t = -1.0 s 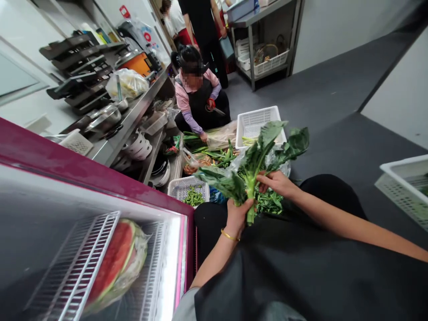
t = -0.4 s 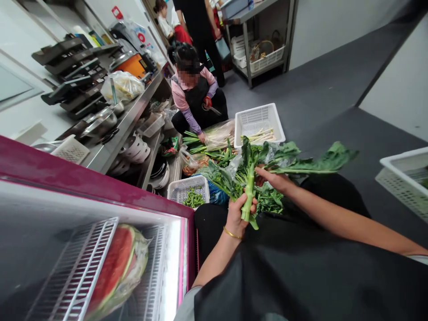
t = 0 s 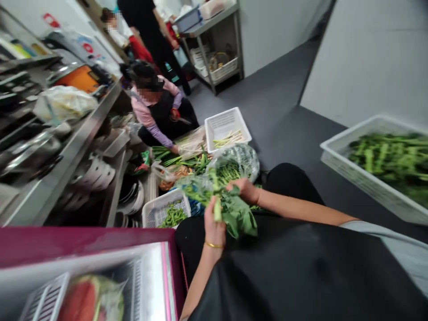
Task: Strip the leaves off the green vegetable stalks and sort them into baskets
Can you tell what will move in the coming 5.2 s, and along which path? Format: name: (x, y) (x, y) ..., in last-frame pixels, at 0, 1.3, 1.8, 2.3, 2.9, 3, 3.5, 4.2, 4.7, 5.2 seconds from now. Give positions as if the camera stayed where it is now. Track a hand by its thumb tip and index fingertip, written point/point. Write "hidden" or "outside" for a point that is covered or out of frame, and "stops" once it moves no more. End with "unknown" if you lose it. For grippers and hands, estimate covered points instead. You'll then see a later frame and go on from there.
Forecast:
thick green vegetable stalk: (217, 196) (217, 195) (222, 197) (227, 198) (216, 196) (217, 197) (248, 180) hidden hidden hidden
leafy green vegetable stalk: hidden hidden hidden hidden hidden hidden hidden (225, 194) (216, 191) (217, 203)
bunch of leafy green stalks: hidden (200, 198) (202, 202) (205, 206) (206, 204) (206, 202) (216, 193) (213, 184) (198, 198) (205, 208)
right hand: (225, 196)/(229, 197) (214, 175)/(223, 184) (225, 194)/(230, 194) (227, 175)/(236, 184) (218, 179)/(224, 186) (219, 184)/(227, 190) (246, 169)/(247, 178) (227, 188)/(226, 186) (221, 180)/(221, 177) (222, 193)/(218, 186)

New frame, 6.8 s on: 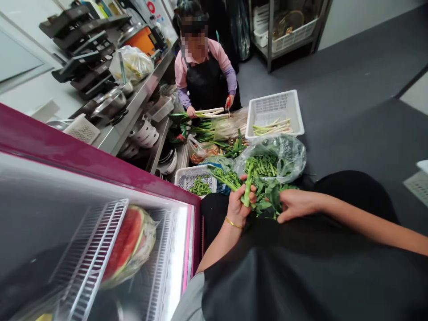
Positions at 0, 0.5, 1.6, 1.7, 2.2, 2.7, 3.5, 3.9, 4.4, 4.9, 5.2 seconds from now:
leafy green vegetable stalk: (249, 181) (257, 189) hidden hidden (271, 178) (269, 186) (338, 161) hidden hidden hidden hidden
bunch of leafy green stalks: (233, 182) (242, 180) (233, 166) (241, 166) (254, 170) (252, 173) (272, 178) (278, 176) (246, 180) (242, 180) (247, 178)
left hand: (248, 184)/(248, 179) (257, 183)/(251, 182) (245, 171)/(236, 170) (252, 173)/(244, 171) (271, 178)/(270, 181) (270, 177)/(264, 179) (282, 179)/(289, 181) (283, 190)/(287, 186) (258, 179)/(253, 180) (252, 176)/(248, 179) (261, 179)/(256, 180)

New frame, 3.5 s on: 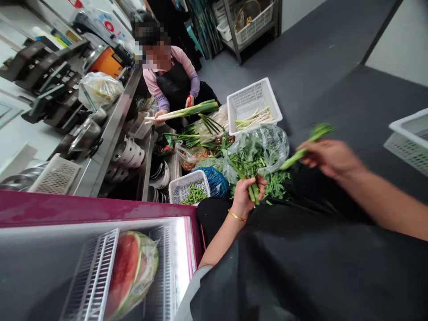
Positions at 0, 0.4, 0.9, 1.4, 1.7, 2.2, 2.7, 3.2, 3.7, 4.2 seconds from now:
bunch of leafy green stalks: (249, 180) (254, 176) (226, 186) (223, 187) (227, 184) (222, 187) (225, 184) (225, 185) (225, 186) (226, 182)
left hand: (257, 180)/(264, 179) (261, 189)/(265, 184) (235, 183)/(234, 184) (231, 182)/(229, 184) (238, 183)/(237, 183) (232, 181)/(230, 183) (238, 186)/(237, 187) (243, 194)/(237, 185) (242, 192)/(236, 181) (242, 193)/(237, 185)

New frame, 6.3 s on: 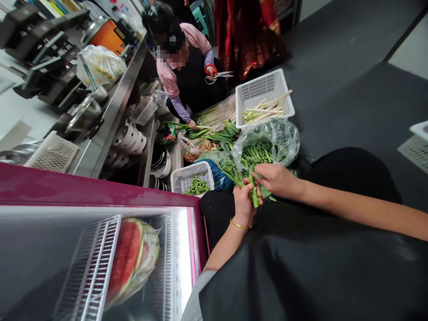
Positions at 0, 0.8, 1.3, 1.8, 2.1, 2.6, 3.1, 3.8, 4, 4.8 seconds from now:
leafy green vegetable stalk: (253, 184) (280, 170) (296, 161) hidden hidden hidden hidden hidden hidden hidden
bunch of leafy green stalks: (237, 177) (237, 188) (258, 177) (272, 173) (258, 181) (254, 184) (257, 181) (255, 178) (254, 175) (252, 184)
left hand: (252, 183)/(253, 184) (240, 181)/(244, 181) (263, 171)/(268, 178) (269, 169)/(280, 179) (255, 171)/(260, 179) (252, 174)/(252, 180) (260, 182)/(259, 187) (258, 183)/(251, 185) (262, 183)/(256, 186) (251, 178)/(257, 183)
right hand: (253, 182)/(262, 188) (206, 159)/(212, 154) (302, 151)/(301, 156) (293, 153)/(293, 161) (261, 184)/(266, 189) (262, 192)/(264, 196) (256, 177)/(266, 182) (259, 192)/(272, 195) (257, 177)/(267, 183) (262, 195)/(271, 196)

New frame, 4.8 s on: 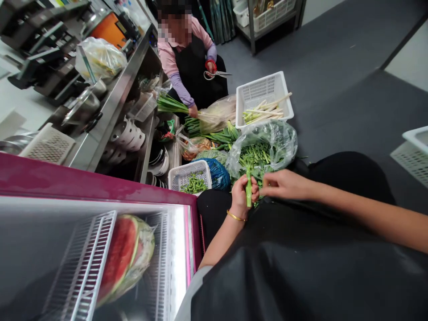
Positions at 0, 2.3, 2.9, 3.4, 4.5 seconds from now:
bunch of thick broccolini stalks: hidden (246, 159) (247, 152) (240, 165) (236, 175)
right hand: (258, 194)/(267, 196) (243, 163)/(245, 160) (259, 146)/(259, 151) unknown

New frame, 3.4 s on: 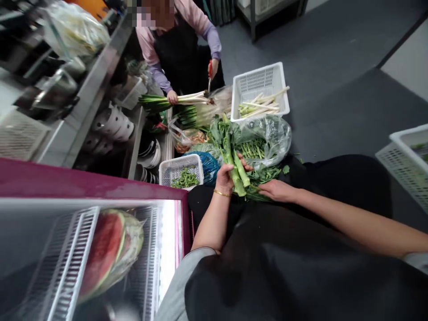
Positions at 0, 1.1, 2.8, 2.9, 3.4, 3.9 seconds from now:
bunch of thick broccolini stalks: (233, 162) (227, 173) (225, 180) (230, 183) stops
left hand: (233, 164)/(242, 158) (236, 184)/(235, 176) (228, 193)/(231, 177) (233, 197)/(238, 180) (234, 191)/(238, 189) unknown

